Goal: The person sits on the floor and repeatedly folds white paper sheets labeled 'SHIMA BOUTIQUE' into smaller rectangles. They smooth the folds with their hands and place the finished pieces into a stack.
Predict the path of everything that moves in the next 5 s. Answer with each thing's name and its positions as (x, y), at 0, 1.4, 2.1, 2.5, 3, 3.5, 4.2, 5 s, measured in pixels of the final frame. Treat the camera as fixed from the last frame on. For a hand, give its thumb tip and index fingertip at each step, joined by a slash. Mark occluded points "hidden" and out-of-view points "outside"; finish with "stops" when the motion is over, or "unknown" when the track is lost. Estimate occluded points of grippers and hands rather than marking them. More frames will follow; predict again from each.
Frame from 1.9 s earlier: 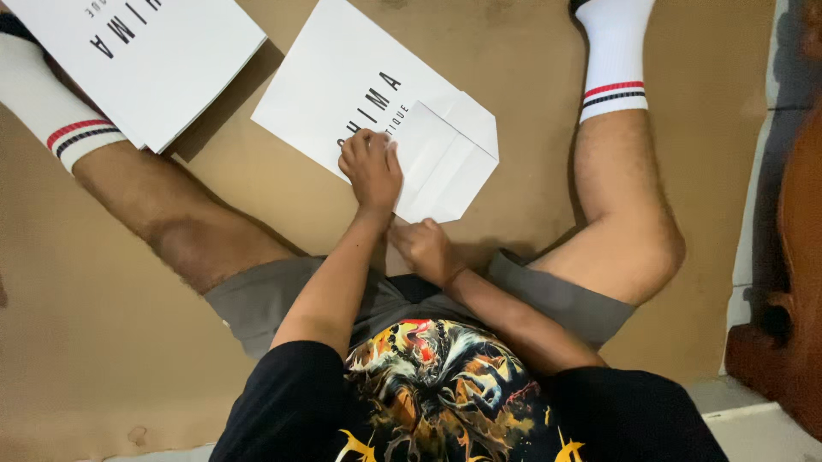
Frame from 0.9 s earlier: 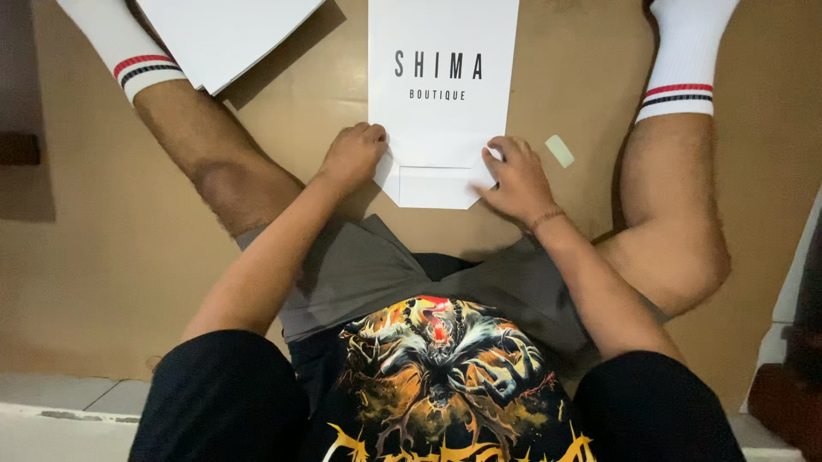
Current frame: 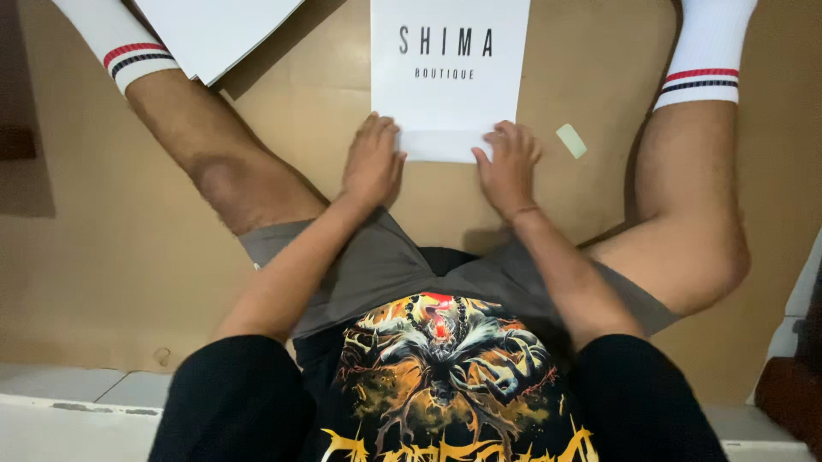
white SHIMA BOUTIQUE paper bag: (447, 67) outside outside hidden hidden hidden hidden hidden
white SHIMA BOUTIQUE paper bag: (216, 26) (216, 26) outside (418, 93) (377, 132) stops
small pale green creasing tool: (572, 141) (572, 141) (572, 141) (572, 141) (572, 141) (572, 141) (561, 140) (509, 166)
left hand: (410, 157)/(402, 133) outside (268, 77)/(272, 60) (342, 153)/(369, 123) (472, 142)/(484, 121) (472, 134)/(488, 121) (477, 144)/(489, 120) (475, 147)/(471, 138)
right hand: (464, 152)/(483, 146) outside (501, 129)/(500, 114) (561, 81)/(529, 101) (495, 134)/(501, 142) (499, 166)/(484, 139) (563, 143)/(567, 125) (492, 170)/(499, 159)

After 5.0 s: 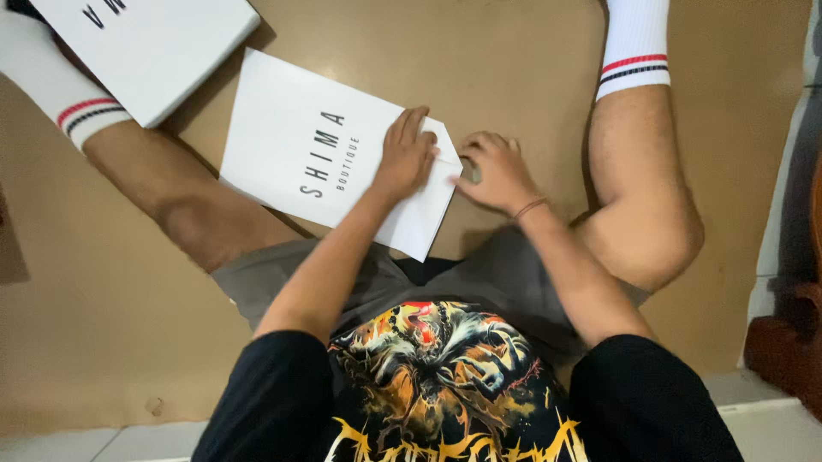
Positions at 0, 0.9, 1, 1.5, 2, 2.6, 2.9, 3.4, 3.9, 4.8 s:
white SHIMA BOUTIQUE paper bag: (337, 151) (408, 86) (418, 93) (401, 113) (392, 117) (371, 79) (361, 85) (361, 91) (368, 90) (400, 77)
small pale green creasing tool: (470, 168) hidden hidden hidden hidden hidden (493, 164) (493, 164) (434, 108) hidden
left hand: (436, 154)/(432, 146) (404, 180)/(419, 129) (379, 178)/(406, 144) (383, 207)/(348, 198) (404, 210)/(408, 188) (438, 163)/(408, 141) (417, 139)/(405, 109) (421, 142)/(417, 114) (443, 152)/(418, 101) (419, 170)/(408, 174)
right hand: (454, 173)/(460, 162) (448, 197)/(499, 124) (482, 173)/(512, 125) (445, 189)/(463, 148) (436, 201)/(422, 182) (443, 135)/(456, 141) (432, 146)/(433, 144) (436, 160)/(444, 145) (443, 111)/(435, 108) (442, 161)/(439, 160)

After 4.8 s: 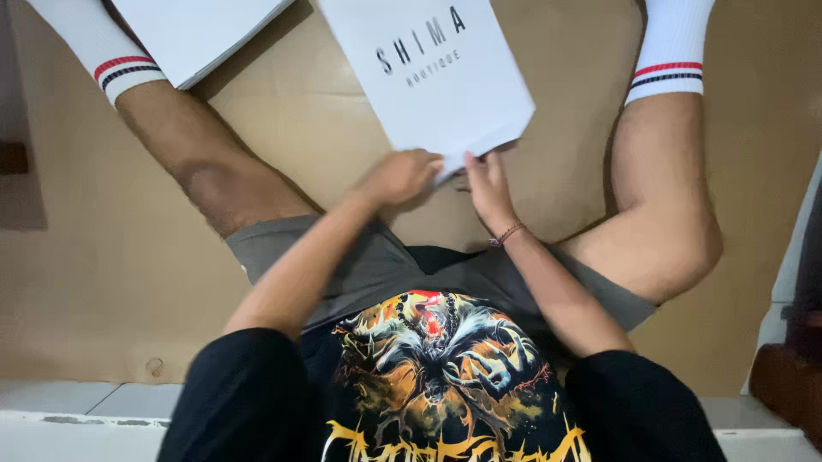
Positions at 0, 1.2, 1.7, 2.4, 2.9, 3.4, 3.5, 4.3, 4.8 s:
white SHIMA BOUTIQUE paper bag: (430, 71) (404, 71) (405, 72) (402, 67) (430, 81) (449, 63) (468, 61) (410, 87) (418, 67)
small pale green creasing tool: hidden (480, 174) (473, 171) (520, 134) hidden hidden hidden hidden hidden
left hand: (439, 166)/(427, 170) (485, 143)/(453, 86) (474, 147)/(449, 81) (473, 145)/(446, 81) (490, 183)/(498, 155) (446, 160)/(473, 120) (436, 172)/(473, 143) (405, 176)/(405, 139) (438, 163)/(430, 120)
right hand: (463, 159)/(460, 157) (477, 147)/(494, 141) (476, 172)/(470, 170) (517, 138)/(526, 137) (537, 134)/(560, 129) (515, 151)/(521, 114) (522, 123)/(546, 145) (435, 172)/(430, 125) (473, 132)/(481, 130)

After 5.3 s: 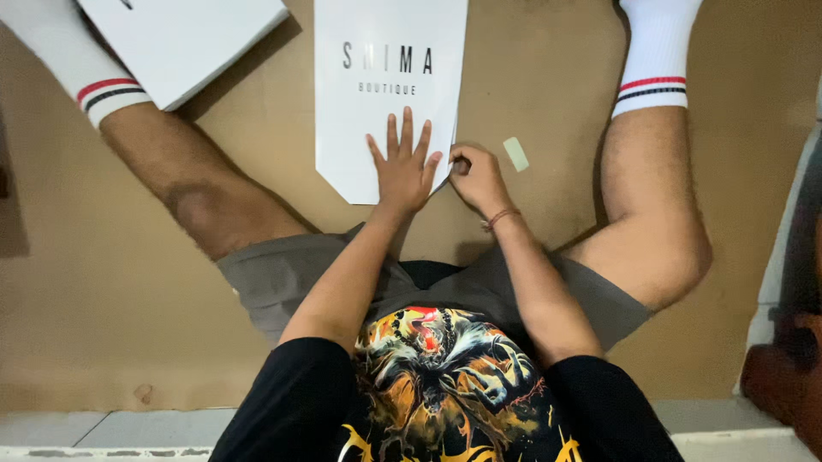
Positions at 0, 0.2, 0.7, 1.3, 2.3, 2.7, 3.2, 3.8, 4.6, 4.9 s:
white SHIMA BOUTIQUE paper bag: (389, 90) (386, 95) (386, 96) (400, 92) (424, 98) (420, 99) (409, 103) (402, 103) (416, 111) (415, 112)
small pale green creasing tool: (515, 154) (515, 154) (515, 154) (457, 132) (495, 171) (510, 187) (510, 187) (507, 91) (525, 141) (529, 152)
left hand: (442, 153)/(430, 124) (439, 156)/(434, 125) (444, 153)/(435, 123) (452, 164)/(438, 103) (371, 150)/(368, 127) (410, 128)/(382, 92) (411, 119)/(388, 113) (418, 124)/(408, 132) (425, 186)/(410, 128) (373, 166)/(377, 151)
right hand: (455, 168)/(454, 159) (459, 175)/(463, 157) (451, 171)/(459, 159) (467, 140)/(457, 134) (482, 154)/(480, 116) (430, 129)/(467, 104) (524, 147)/(507, 138) (510, 104)/(507, 95) (532, 144)/(526, 134) (480, 146)/(470, 127)

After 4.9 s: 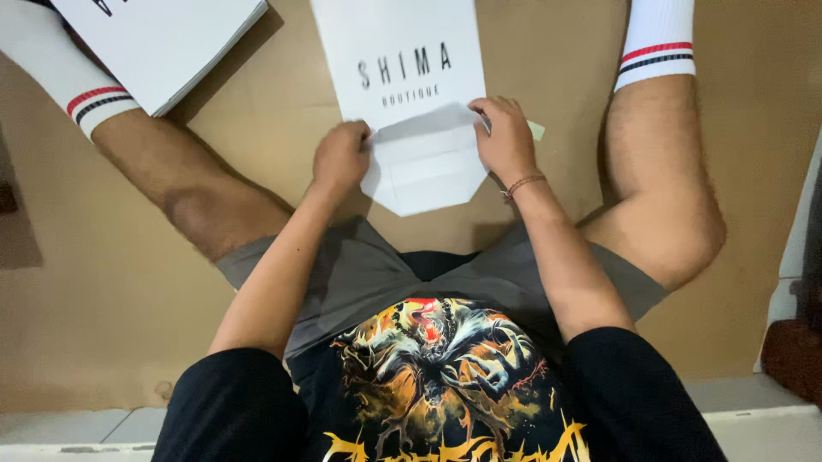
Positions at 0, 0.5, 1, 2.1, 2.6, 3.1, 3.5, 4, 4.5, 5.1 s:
white SHIMA BOUTIQUE paper bag: (408, 96) (411, 94) (411, 72) outside outside outside outside hidden hidden hidden
white SHIMA BOUTIQUE paper bag: (157, 38) (157, 38) (157, 38) (157, 38) (157, 38) outside (317, 102) (351, 168) (348, 152) (348, 150)
small pale green creasing tool: (536, 130) (536, 130) (536, 130) (536, 130) (536, 130) (536, 130) (536, 130) (536, 130) (536, 130) (511, 133)
left hand: (369, 156)/(372, 140) (382, 209)/(366, 165) (383, 164)/(383, 121) outside (243, 74)/(175, 47) (186, 76)/(186, 54) (279, 171)/(288, 160) (435, 145)/(434, 114) (437, 134)/(449, 111) (447, 139)/(450, 114)
right hand: (476, 128)/(465, 108) (454, 196)/(471, 167) (421, 151)/(410, 131) outside (473, 122)/(468, 108) (441, 151)/(436, 138) (497, 87)/(494, 78) (467, 128)/(473, 104) (475, 145)/(458, 132) (513, 127)/(507, 112)

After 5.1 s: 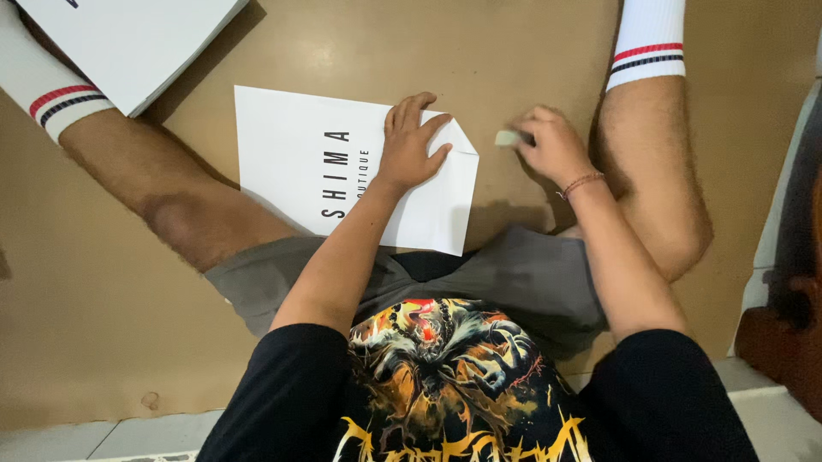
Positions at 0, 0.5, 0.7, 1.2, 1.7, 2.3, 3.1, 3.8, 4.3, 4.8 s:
white SHIMA BOUTIQUE paper bag: (356, 171) (360, 174) (357, 173) (416, 153) (497, 207) (463, 275) (404, 113) (374, 98) stops
small pale green creasing tool: (509, 137) (473, 145) hidden hidden hidden (507, 164) (507, 164) (507, 164) (493, 148) (402, 217)
left hand: (446, 145)/(449, 121) (453, 147)/(437, 91) (453, 148)/(443, 108) (491, 168)/(478, 109) (444, 215)/(462, 175) (422, 238)/(420, 193) (436, 174)/(418, 134) (425, 146)/(421, 114) (447, 162)/(424, 114) (418, 137)/(418, 108)
right hand: (512, 134)/(506, 118) (480, 142)/(475, 143) (499, 169)/(501, 169) (548, 122)/(536, 124) (513, 203)/(514, 171) (491, 221)/(479, 206) (461, 153)/(469, 155) (438, 161)/(443, 151) (481, 150)/(483, 142) (422, 210)/(405, 203)

